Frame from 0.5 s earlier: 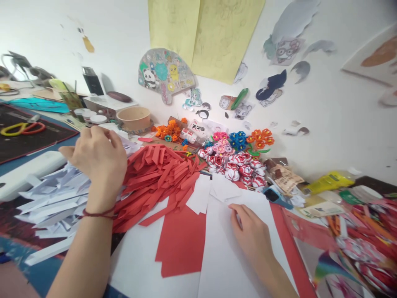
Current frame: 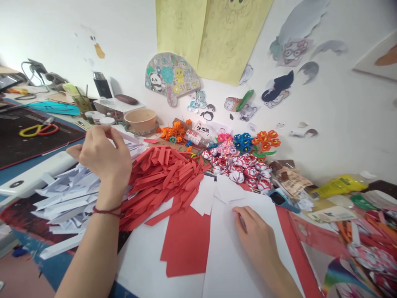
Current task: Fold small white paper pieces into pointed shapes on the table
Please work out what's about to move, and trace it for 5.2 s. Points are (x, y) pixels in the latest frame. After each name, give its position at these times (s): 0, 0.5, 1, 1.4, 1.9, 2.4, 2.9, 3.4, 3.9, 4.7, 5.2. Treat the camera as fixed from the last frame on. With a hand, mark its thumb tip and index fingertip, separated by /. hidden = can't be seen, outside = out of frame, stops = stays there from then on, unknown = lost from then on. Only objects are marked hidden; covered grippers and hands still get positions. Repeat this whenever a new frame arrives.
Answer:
small white paper piece: (230, 192) (230, 192) (230, 192) (230, 192) (230, 192) (230, 192) (230, 192) (230, 192) (230, 192) (251, 193) (251, 191)
left hand: (116, 132)/(114, 130) (116, 136)/(116, 130) (181, 155)/(184, 153) (230, 202)/(227, 199) (230, 202)/(226, 196) (231, 203)/(226, 195) (229, 201)/(226, 198) (228, 201)/(228, 191) (225, 198)/(229, 194) (224, 200)/(226, 201) (224, 201)/(225, 202)
right hand: (240, 215)/(234, 212) (240, 216)/(233, 213) (240, 216)/(234, 214) (243, 218)/(234, 216) (241, 217)/(234, 215) (240, 217)/(233, 214) (241, 217)/(233, 215) (240, 217)/(233, 213) (242, 217)/(234, 213) (246, 209)/(240, 203) (242, 209)/(240, 196)

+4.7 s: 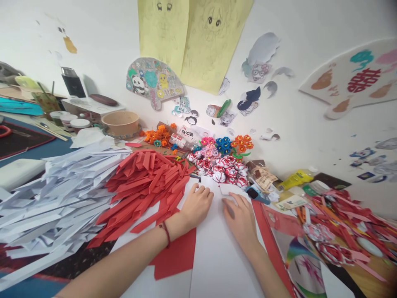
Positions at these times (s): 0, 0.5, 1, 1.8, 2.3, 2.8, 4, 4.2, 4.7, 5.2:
small white paper piece: (231, 190) (229, 189) (233, 188) (231, 186) (219, 184) (211, 195) (221, 198) (227, 202) (231, 192) (227, 182)
left hand: (208, 199)/(210, 200) (208, 200)/(210, 201) (208, 200)/(210, 201) (208, 200)/(210, 201) (212, 197)/(215, 182) (211, 190)/(211, 190) (207, 194)/(212, 188) (207, 197)/(215, 190) (210, 201)/(217, 193) (211, 199)/(217, 191)
right hand: (227, 206)/(223, 201) (224, 206)/(222, 194) (226, 206)/(227, 193) (228, 204)/(230, 190) (227, 207)/(227, 190) (228, 210)/(223, 198) (216, 191)/(212, 202) (217, 193)/(212, 203) (219, 193)/(216, 205) (219, 192)/(217, 203)

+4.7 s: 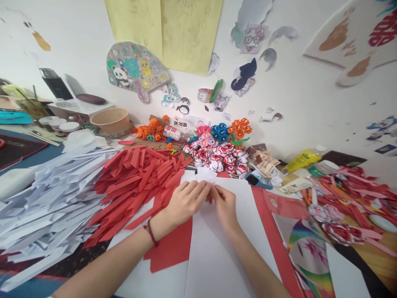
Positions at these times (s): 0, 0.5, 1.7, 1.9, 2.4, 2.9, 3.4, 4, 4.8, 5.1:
small white paper piece: (210, 188) (209, 183) (204, 189) (200, 194) (199, 196) (199, 197) (199, 195) (199, 196) (198, 199) (197, 201)
left hand: (203, 194)/(210, 185) (204, 192)/(210, 183) (209, 187)/(207, 186) (206, 183)/(207, 186) (206, 184)/(206, 185) (207, 184)/(206, 185) (207, 184)/(206, 183) (208, 184)/(207, 184) (208, 183)/(207, 185) (205, 182)/(204, 186)

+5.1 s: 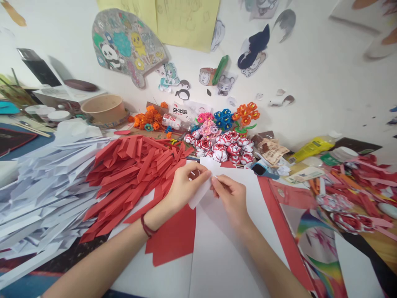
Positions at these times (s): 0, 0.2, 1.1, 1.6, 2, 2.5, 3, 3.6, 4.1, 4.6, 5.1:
small white paper piece: (200, 193) (201, 195) (205, 198) (208, 199) (211, 196) (216, 192) (219, 196) stops
left hand: (210, 172)/(208, 176) (209, 173)/(207, 177) (213, 174)/(205, 186) (215, 177)/(209, 187) (217, 180)/(209, 190) (219, 184)/(211, 193) (221, 180)/(220, 189) (221, 181)/(219, 188) (222, 183)/(218, 190) (220, 180)/(220, 189) (221, 181)/(221, 188)
right hand: (214, 179)/(211, 187) (213, 180)/(211, 189) (216, 179)/(216, 192) (219, 178)/(223, 193) (223, 176)/(226, 191) (226, 174)/(229, 186) (225, 174)/(225, 187) (220, 175)/(220, 182) stops

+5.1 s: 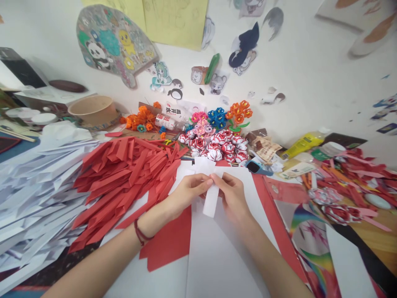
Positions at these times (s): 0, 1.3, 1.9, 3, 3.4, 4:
small white paper piece: (212, 199) (212, 196) (217, 192) (222, 186) (215, 187) (213, 178)
left hand: (214, 181)/(215, 188) (217, 186)/(209, 196) (217, 189)/(210, 199) (213, 189)/(210, 198) (207, 181)/(207, 187) (207, 180)/(206, 185)
right hand: (213, 176)/(212, 180) (218, 175)/(215, 179) (224, 173)/(222, 176) (234, 169)/(241, 185) (226, 171)/(225, 180) (211, 178)/(211, 180)

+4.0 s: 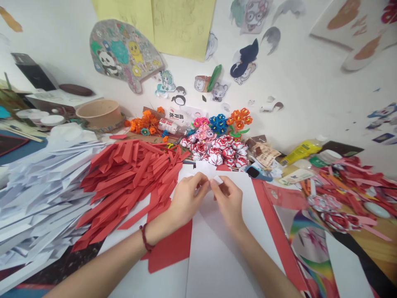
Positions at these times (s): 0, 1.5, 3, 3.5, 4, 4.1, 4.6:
small white paper piece: (214, 181) (219, 177) (216, 204) (217, 205) (209, 193) (206, 191) (205, 186)
left hand: (208, 183)/(208, 188) (204, 180)/(204, 175) (206, 187)/(203, 194) (204, 186)/(202, 193) (197, 177)/(195, 184) (196, 174)/(193, 182) (192, 172)/(191, 179)
right hand: (212, 182)/(212, 184) (235, 172)/(240, 182) (208, 189)/(207, 194) (209, 191)/(207, 195) (211, 190)/(210, 196) (211, 191)/(210, 196) (216, 191)/(215, 197)

